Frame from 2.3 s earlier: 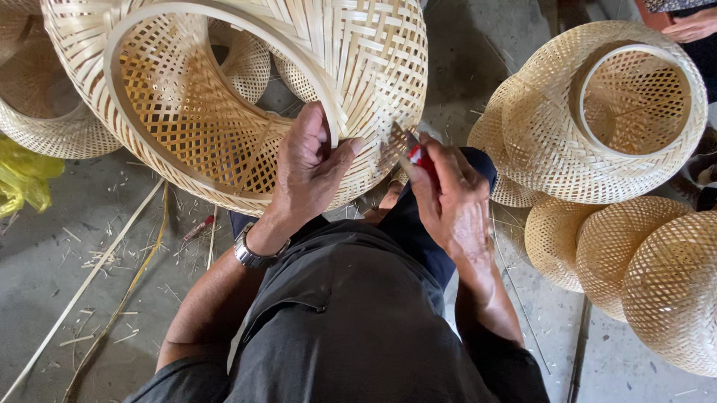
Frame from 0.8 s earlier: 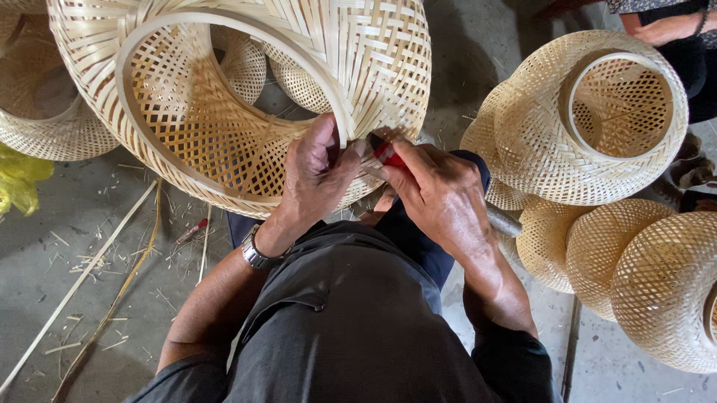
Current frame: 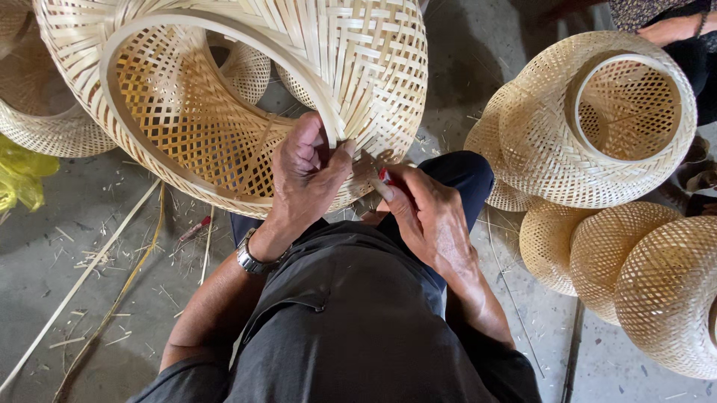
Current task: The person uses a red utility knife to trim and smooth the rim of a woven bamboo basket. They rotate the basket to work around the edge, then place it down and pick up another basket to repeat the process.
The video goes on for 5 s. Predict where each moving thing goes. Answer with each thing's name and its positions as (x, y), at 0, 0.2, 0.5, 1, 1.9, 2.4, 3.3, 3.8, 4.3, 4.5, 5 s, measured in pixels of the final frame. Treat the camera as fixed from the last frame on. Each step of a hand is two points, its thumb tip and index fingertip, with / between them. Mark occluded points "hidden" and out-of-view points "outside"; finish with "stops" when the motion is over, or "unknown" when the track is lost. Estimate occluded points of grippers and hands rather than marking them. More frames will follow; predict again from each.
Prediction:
woven bamboo basket: (233, 81) (233, 81) (227, 85) (221, 85) (239, 79) (262, 72) (234, 70) (234, 77) (227, 65) (228, 58) (238, 71)
red utility knife: (392, 181) (392, 175) (392, 169) (390, 163) (436, 144) (438, 149) (441, 160) (433, 164) (425, 167) (419, 159) (413, 160)
left hand: (352, 144)/(349, 123) (353, 146)/(349, 121) (359, 148)/(357, 126) (360, 145)/(357, 127) (345, 146)/(340, 143) (340, 92)/(333, 76) (345, 101)/(346, 59) (330, 106)/(326, 62) (339, 117)/(335, 80) (338, 116)/(337, 76) (343, 119)/(344, 80)
right hand: (386, 189)/(387, 174) (386, 183)/(381, 171) (384, 174)/(386, 172) (387, 165)/(395, 172) (392, 146)/(431, 82) (453, 143)/(452, 105) (383, 162)/(376, 149) (450, 103)/(470, 64) (367, 169)/(370, 122) (366, 163)/(366, 125) (384, 163)/(369, 131)

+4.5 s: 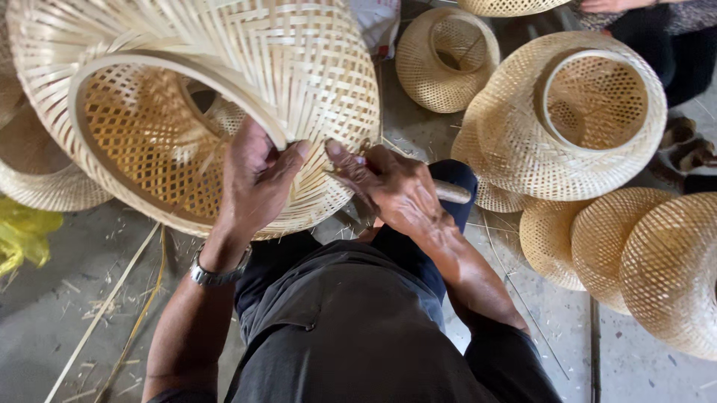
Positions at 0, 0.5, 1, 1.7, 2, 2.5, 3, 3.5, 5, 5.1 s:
woven bamboo basket: (196, 106) (208, 116) (198, 114) (204, 116) (194, 115) (195, 96) (185, 113) (173, 120) (195, 124) (202, 123)
red utility knife: (387, 174) (382, 175) (381, 183) (397, 171) (388, 165) (390, 175) (359, 156) (348, 163) (386, 142) (390, 144)
left hand: (304, 144)/(297, 109) (309, 146)/(305, 111) (299, 136)/(288, 101) (299, 142)/(294, 108) (295, 142)/(286, 108) (287, 139)/(277, 103) (289, 131)/(273, 108) (288, 134)/(271, 111) (308, 161)/(284, 112) (275, 147)/(269, 130)
right hand: (340, 183)/(330, 149) (358, 181)/(335, 153) (357, 184)/(356, 146) (354, 190)/(349, 177) (346, 186)/(327, 162) (334, 182)/(322, 167) (341, 160)/(339, 118) (332, 171)/(330, 110) (337, 157)/(376, 75) (348, 163)/(386, 82)

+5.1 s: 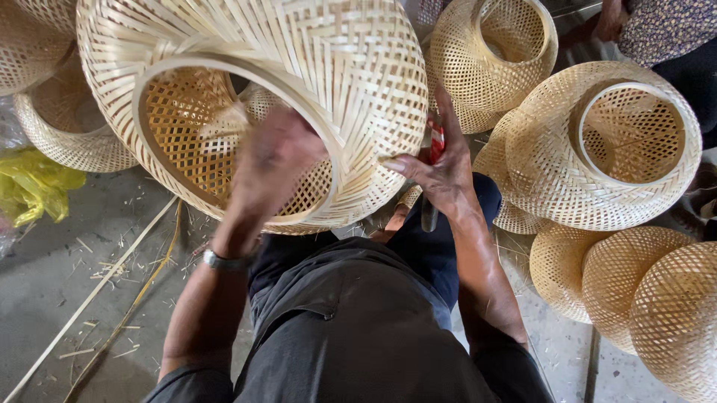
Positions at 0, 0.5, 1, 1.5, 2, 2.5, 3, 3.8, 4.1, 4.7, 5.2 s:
woven bamboo basket: (252, 103) (242, 95) (252, 86) (258, 86) (288, 93) (280, 91) (272, 96) (279, 99) (283, 101) (278, 94) (257, 94)
red utility knife: (435, 151) (431, 180) (451, 165) (431, 163) (472, 131) (451, 173) (433, 183) (436, 189) (437, 189) (409, 196) (401, 203)
left hand: (320, 138)/(314, 119) (276, 76)/(289, 76) (307, 78)/(306, 81) (305, 96)/(304, 108) (306, 102)/(319, 133) (287, 71)/(294, 85) (334, 118)/(326, 132) (261, 105)/(306, 97) (272, 91)/(285, 70) (302, 86)/(307, 56) (311, 97)/(309, 65)
right hand: (390, 164)/(440, 87) (392, 179)/(415, 142) (414, 153)/(444, 118) (392, 145)/(432, 101) (404, 155)/(471, 63) (396, 180)/(451, 104) (375, 186)/(438, 115) (385, 193)/(439, 129) (392, 196)/(440, 135) (371, 194)/(398, 140) (367, 198)/(395, 142)

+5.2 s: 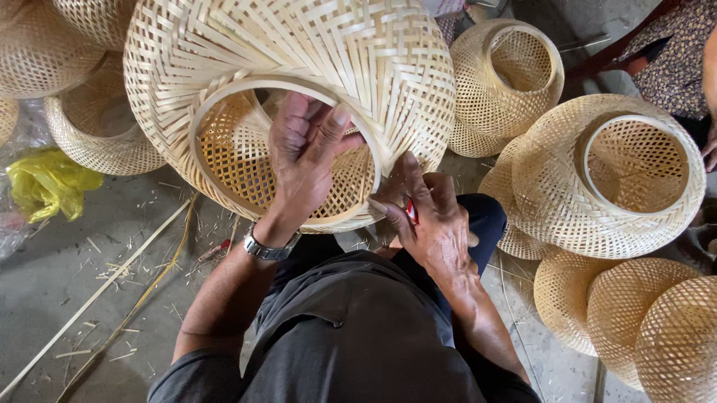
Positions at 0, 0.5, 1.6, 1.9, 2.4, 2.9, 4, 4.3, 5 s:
woven bamboo basket: (289, 106) (304, 92) (382, 67) (401, 77) (399, 57) (408, 72) (376, 74) (383, 86) (395, 90)
red utility knife: (414, 215) (462, 222) (387, 242) (387, 249) (409, 230) hidden (488, 184) (480, 187) (480, 182)
left hand: (340, 111)/(340, 82) (384, 121)/(381, 96) (448, 183)/(460, 156) (455, 187)/(455, 171) (336, 96)/(353, 70) (248, 70)/(290, 45) (241, 106)/(276, 78) (247, 93)/(274, 71) (263, 93)/(285, 66)
right hand: (382, 208)/(412, 156) (460, 183)/(456, 181) (417, 177)/(404, 174) (427, 190)/(419, 177) (447, 172)/(429, 170) (521, 181)/(481, 145) (503, 149)/(489, 154) (509, 151)/(486, 146) (518, 143)/(488, 148)

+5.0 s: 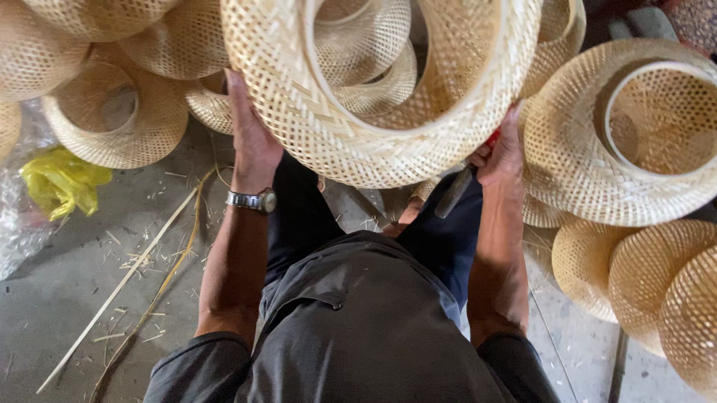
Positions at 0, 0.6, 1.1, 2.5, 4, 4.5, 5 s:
woven bamboo basket: (379, 62) (332, 79) (325, 111) (267, 85) (270, 76) (253, 71) (265, 66)
red utility knife: (479, 154) (437, 208) (477, 153) (418, 134) (424, 199) (493, 112) (388, 90)
left hand: (235, 79)/(259, 46) (176, 135)/(211, 103) (178, 124)/(179, 111) (332, 153)/(300, 111) (301, 55)/(266, 68) (321, 41)/outside (331, 49)/(297, 18)
right hand: (518, 109)/(487, 117) (470, 170)/(452, 168) (457, 139)/(461, 118) (357, 155)/(438, 60) (420, 203)/(414, 198) (448, 177)/(477, 140) (408, 151)/(408, 135)

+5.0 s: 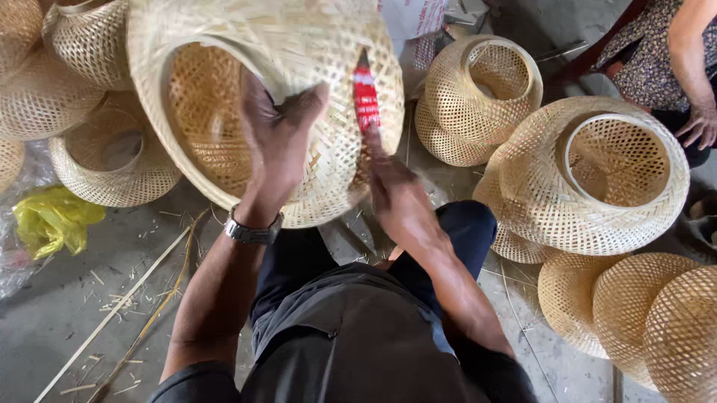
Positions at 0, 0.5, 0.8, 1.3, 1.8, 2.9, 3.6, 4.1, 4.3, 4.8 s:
woven bamboo basket: (264, 103) (229, 107) (270, 113) (284, 113) (276, 112) (266, 103) (264, 95) (326, 98) (332, 99) (349, 107)
red utility knife: (369, 121) (387, 104) (430, 109) (412, 104) (404, 104) (422, 148) (373, 131) (466, 133) (447, 122) (440, 128)
left hand: (320, 90)/(292, 66) (314, 97)/(283, 65) (331, 113)/(309, 82) (356, 155)/(299, 72) (326, 135)/(313, 96) (286, 88)/(298, 79) (305, 93)/(297, 108) (265, 102)/(277, 89) (267, 107)/(281, 92) (317, 146)/(307, 133)
right hand: (387, 171)/(386, 158) (384, 163)/(402, 133) (385, 135)/(402, 128) (366, 147)/(393, 107) (364, 144)/(398, 99) (418, 186)/(431, 147) (381, 175)/(390, 137) (433, 139)/(427, 124) (421, 141)/(417, 115) (424, 147)/(414, 137)

